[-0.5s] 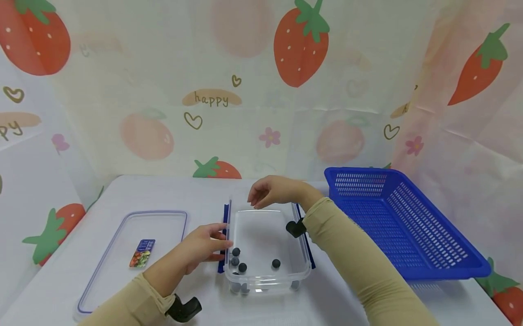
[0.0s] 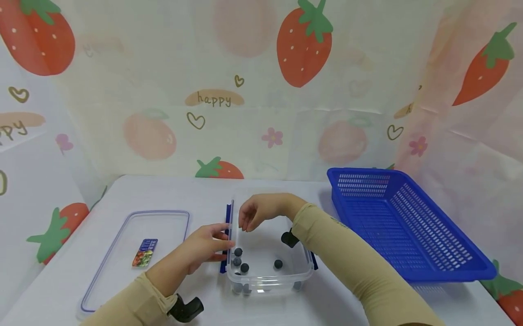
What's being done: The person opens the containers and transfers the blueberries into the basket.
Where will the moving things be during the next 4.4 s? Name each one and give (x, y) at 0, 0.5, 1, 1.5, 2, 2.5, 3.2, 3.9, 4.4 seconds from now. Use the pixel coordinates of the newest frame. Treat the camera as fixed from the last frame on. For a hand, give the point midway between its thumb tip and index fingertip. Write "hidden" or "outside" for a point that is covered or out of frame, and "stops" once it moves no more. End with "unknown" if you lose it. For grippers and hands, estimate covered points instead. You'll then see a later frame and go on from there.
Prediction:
blueberry: (239, 252) (239, 252) (239, 252) (239, 255) (243, 249) (241, 233) (254, 210) (298, 194) (341, 188)
right hand: (243, 225) (240, 236) (240, 242) (240, 247) (243, 242) (242, 229) (253, 209) (294, 194) (331, 189)

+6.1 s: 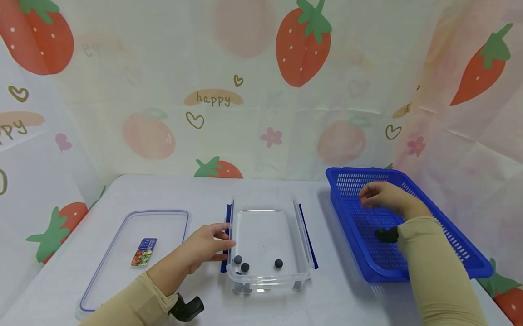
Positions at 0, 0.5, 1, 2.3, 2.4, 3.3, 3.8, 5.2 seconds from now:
right hand: (351, 198) (326, 181) (282, 185) (242, 236) (243, 239) (244, 256) (243, 249) (239, 250)

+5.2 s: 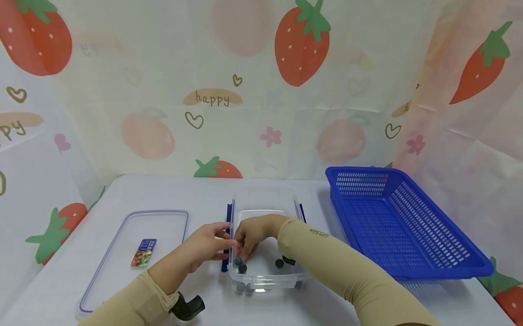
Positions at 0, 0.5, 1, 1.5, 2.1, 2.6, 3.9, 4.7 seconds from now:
blueberry: (238, 261) (238, 261) (240, 263) (243, 252) (245, 224) (262, 200) (361, 187) (362, 208)
right hand: (239, 250) (238, 254) (241, 253) (243, 245) (245, 221) (260, 201) (350, 187) (352, 205)

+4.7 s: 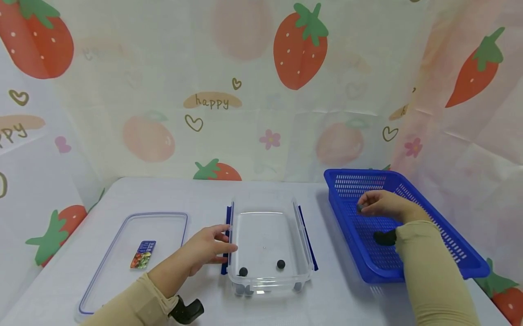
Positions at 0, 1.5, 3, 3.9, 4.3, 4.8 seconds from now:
blueberry: (360, 209) hidden (352, 198) stops
right hand: (350, 207) (337, 191) (243, 239) (242, 260) stops

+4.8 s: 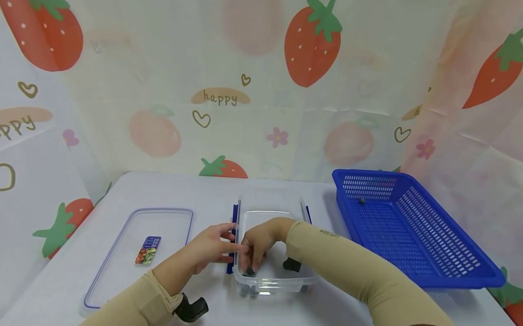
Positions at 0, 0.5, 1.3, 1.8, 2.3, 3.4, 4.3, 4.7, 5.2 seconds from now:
blueberry: (250, 272) (250, 260) (253, 235) (263, 218) (287, 199) (361, 189) (371, 203) (373, 211) hidden
right hand: (248, 263) (248, 254) (252, 232) (260, 216) (283, 200) (350, 189) (360, 202) (363, 207) (363, 209)

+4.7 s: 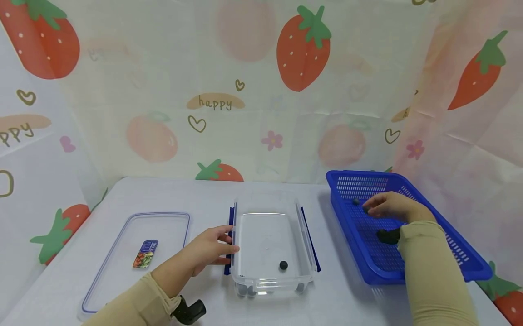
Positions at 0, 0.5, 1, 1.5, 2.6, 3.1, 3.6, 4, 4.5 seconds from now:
right hand: (356, 207) (356, 209) (350, 195) (305, 193) (244, 242) (243, 255) (243, 266) (243, 268) (246, 270)

